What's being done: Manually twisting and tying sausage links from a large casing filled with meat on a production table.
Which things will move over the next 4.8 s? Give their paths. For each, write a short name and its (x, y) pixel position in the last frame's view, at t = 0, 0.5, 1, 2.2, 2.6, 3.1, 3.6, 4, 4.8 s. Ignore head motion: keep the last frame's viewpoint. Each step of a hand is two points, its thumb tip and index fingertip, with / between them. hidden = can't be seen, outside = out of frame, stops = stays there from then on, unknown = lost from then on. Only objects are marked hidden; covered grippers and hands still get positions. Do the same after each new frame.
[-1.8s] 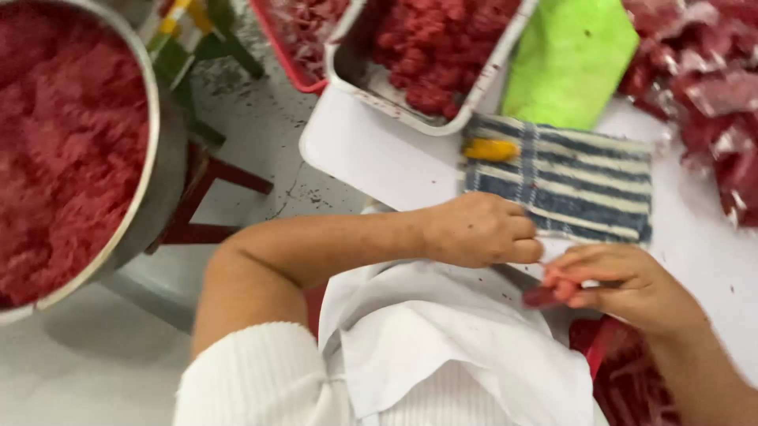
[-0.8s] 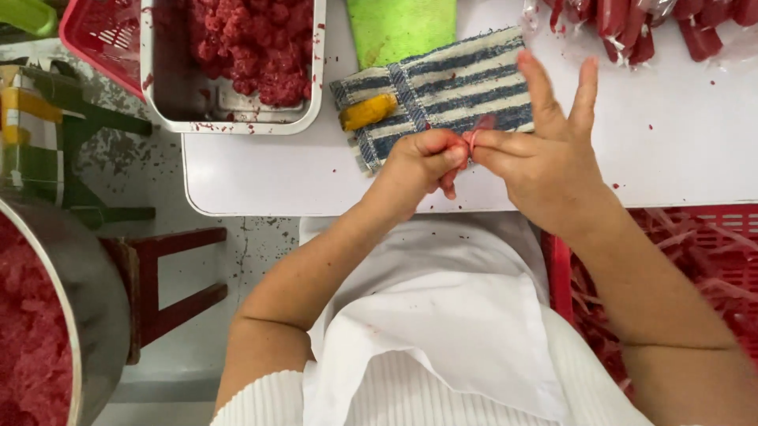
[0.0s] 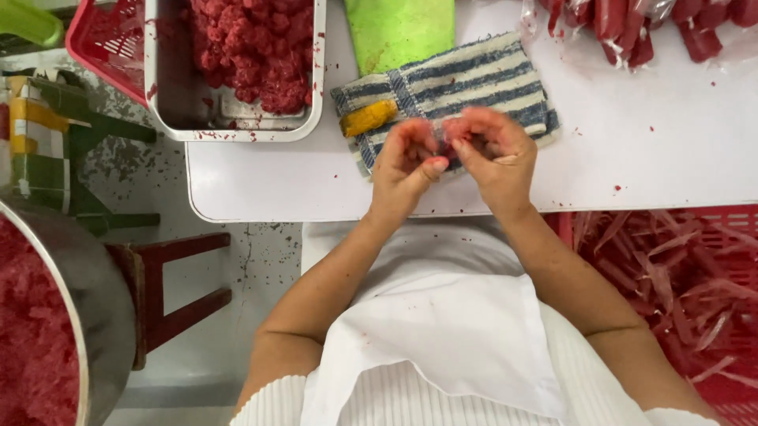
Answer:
red sausage in clear casing: (443, 144) (459, 160) (455, 153) hidden hidden hidden hidden hidden hidden
red sausage in clear casing: hidden hidden hidden outside (578, 121) (467, 142) (405, 178) (365, 192) (295, 248)
left hand: (444, 160)/(430, 133) (453, 148)/(457, 144) (479, 122)/(483, 127) (458, 153)/(465, 147) (487, 153)/(483, 111) (473, 161)/(471, 133) (419, 183)/(402, 188) (373, 206)/(373, 197) (285, 278)/(288, 268)
right hand: (450, 143)/(464, 113) (436, 154)/(432, 132) (456, 132)/(454, 158) outside (579, 121)/(601, 76) (531, 128)/(528, 82) (425, 165)/(410, 154) (380, 172)/(381, 180) (366, 176)/(368, 169)

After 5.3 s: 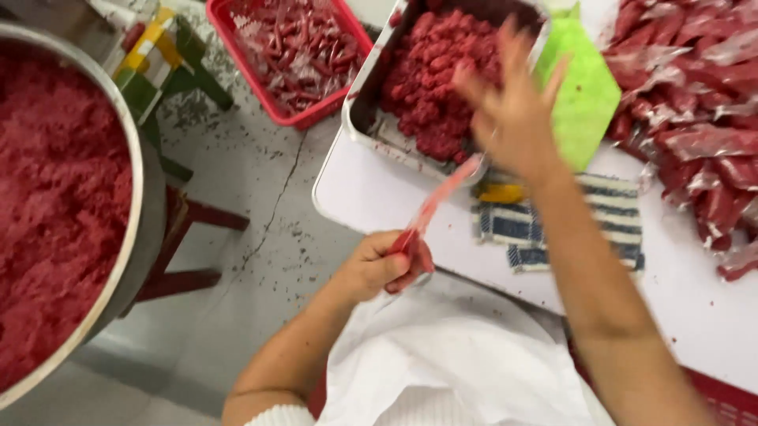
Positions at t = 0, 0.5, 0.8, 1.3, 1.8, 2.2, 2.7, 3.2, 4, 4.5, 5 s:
red sausage in clear casing: (406, 246) (546, 258) (600, 233) (608, 251) (613, 249) (600, 204) (564, 274) (558, 264) (579, 253) (568, 258) (565, 262)
left hand: (411, 269)/(429, 271) (543, 278)/(545, 240) (594, 252)/(579, 244) (605, 256)/(598, 229) (685, 217)/(683, 228) (605, 207)/(620, 193) (527, 297)/(523, 304) (595, 275)/(590, 288) (591, 271)/(577, 255) (573, 264)/(573, 245) (578, 255)/(578, 246)
right hand: (469, 102)/(463, 49) (637, 207)/(607, 232) (670, 178)/(654, 192) (656, 225)/(642, 240) (609, 241)/(603, 257) (624, 252)/(604, 262) (569, 300)/(552, 308) (598, 262)/(595, 258) (582, 253)/(583, 264) (571, 245)/(574, 235) (564, 249)/(563, 231)

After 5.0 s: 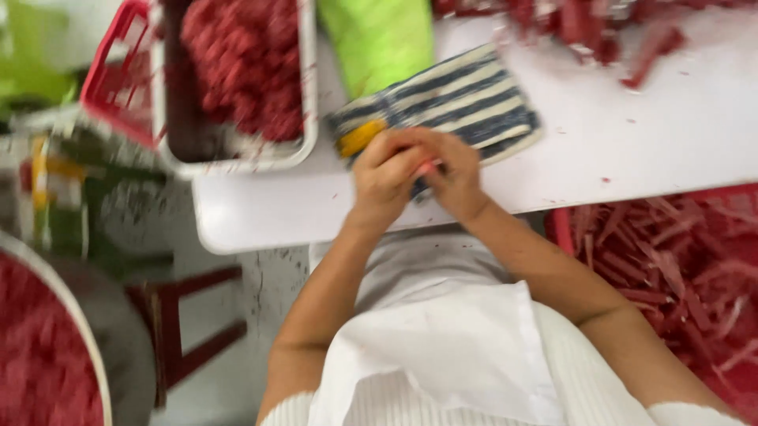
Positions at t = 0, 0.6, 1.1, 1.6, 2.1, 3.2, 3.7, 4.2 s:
red sausage in clear casing: (647, 59) (647, 59) (651, 83) (470, 173) (474, 154) (381, 181) (312, 221) (277, 272)
left hand: (428, 163)/(428, 152) (521, 183)/(536, 137) (448, 171)/(456, 161) (484, 109)/(504, 105) (485, 170)/(479, 157) (404, 191)/(386, 184) (325, 247)/(328, 223) (278, 274)/(280, 282)
right hand: (410, 165)/(411, 144) (648, 189)/(643, 207) (696, 35)/(698, 36) (475, 134)/(473, 145) (517, 105)/(508, 101) (385, 152)/(392, 166) (321, 174)/(347, 173) (461, 3)/(440, 3)

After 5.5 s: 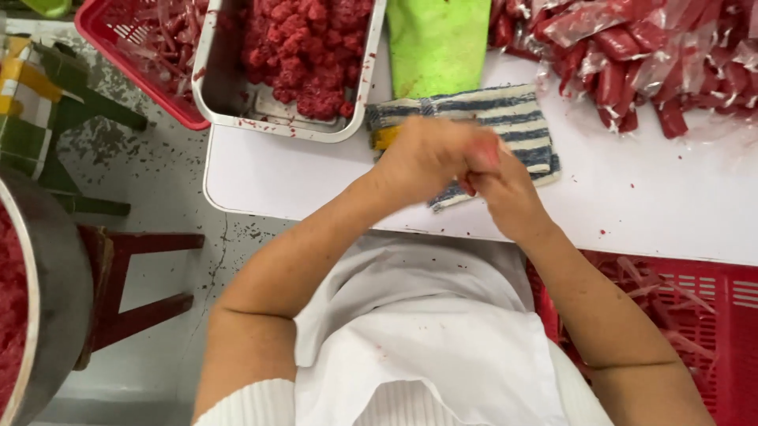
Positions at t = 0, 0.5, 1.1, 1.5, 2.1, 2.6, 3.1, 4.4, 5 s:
red sausage in clear casing: (470, 178) (466, 173) (464, 213) (498, 132) (482, 183) (482, 174) (482, 216) hidden hidden
red sausage in clear casing: hidden hidden hidden hidden hidden hidden hidden (597, 36) (508, 171)
left hand: (483, 146)/(485, 147) (437, 205)/(451, 226) (484, 202)/(489, 201) (493, 171)/(495, 181) (501, 215)/(493, 165) (486, 212)/(487, 183) (491, 208)/(476, 223) (497, 170)/(492, 128) (476, 196)/(473, 166)
right hand: (472, 175)/(461, 172) (438, 216)/(437, 210) (507, 190)/(501, 186) (499, 154)/(501, 155) (495, 181)/(487, 193) (489, 173)/(501, 156) (489, 216)/(477, 189) (598, 50)/(601, 34) (613, 107)/(564, 120)

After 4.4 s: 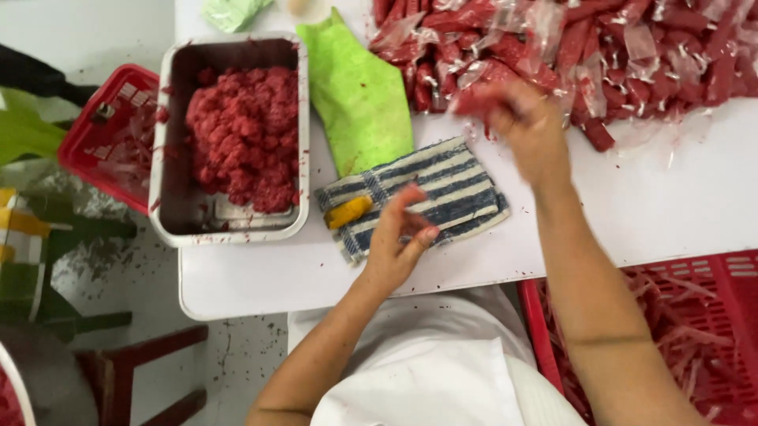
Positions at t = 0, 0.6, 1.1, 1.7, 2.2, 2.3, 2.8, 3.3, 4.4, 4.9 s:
red sausage in clear casing: (483, 101) (435, 238) (406, 242) (372, 264) (355, 277) (341, 292) (289, 331) (249, 339) (406, 276) (451, 276)
left hand: (434, 230)/(420, 194) (417, 263)/(409, 234) (407, 257)/(401, 252) (383, 271)/(360, 284) (380, 284)/(353, 289) (365, 305)/(328, 308) (296, 336)/(294, 342) (250, 342)/(267, 351) (394, 259)/(410, 222) (188, 397)/(178, 380)
right hand: (489, 111)/(485, 98) (498, 172)/(463, 189) (447, 234)/(447, 197) (398, 239)/(399, 249) (353, 255)/(370, 255) (352, 254)/(370, 250) (323, 281)/(343, 265) (264, 183)/(192, 167) (433, 231)/(431, 226) (485, 269)/(483, 280)

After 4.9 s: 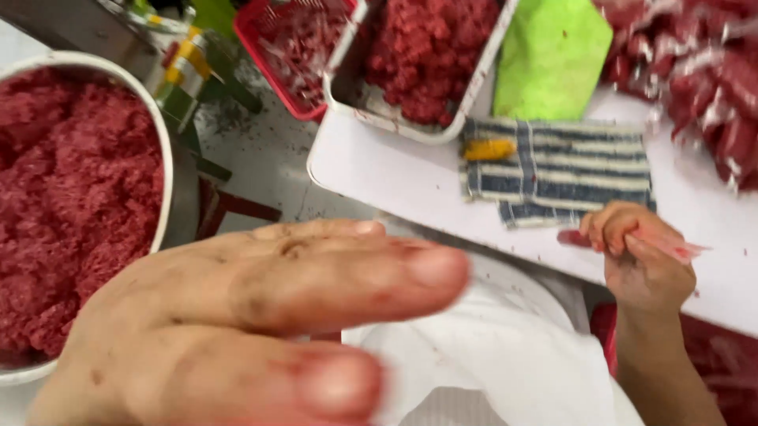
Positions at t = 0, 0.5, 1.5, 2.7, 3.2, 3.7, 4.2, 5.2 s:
red sausage in clear casing: (583, 239) (596, 261) (590, 256) (589, 260) (580, 249) (615, 229) (586, 230) (539, 238)
left hand: (306, 227)/(298, 213) (355, 163)/(364, 176) (328, 166)/(368, 156) (424, 196)/(422, 150) outside (614, 240)/(638, 219) (629, 227)/(607, 223) (529, 247)/(546, 236)
right hand: (629, 245)/(616, 256) (647, 267)/(634, 278) (651, 270)/(638, 281) (630, 248)/(621, 267) (626, 236)/(621, 250) (613, 204)/(604, 194) (603, 211)/(597, 214) (597, 250)/(608, 240)

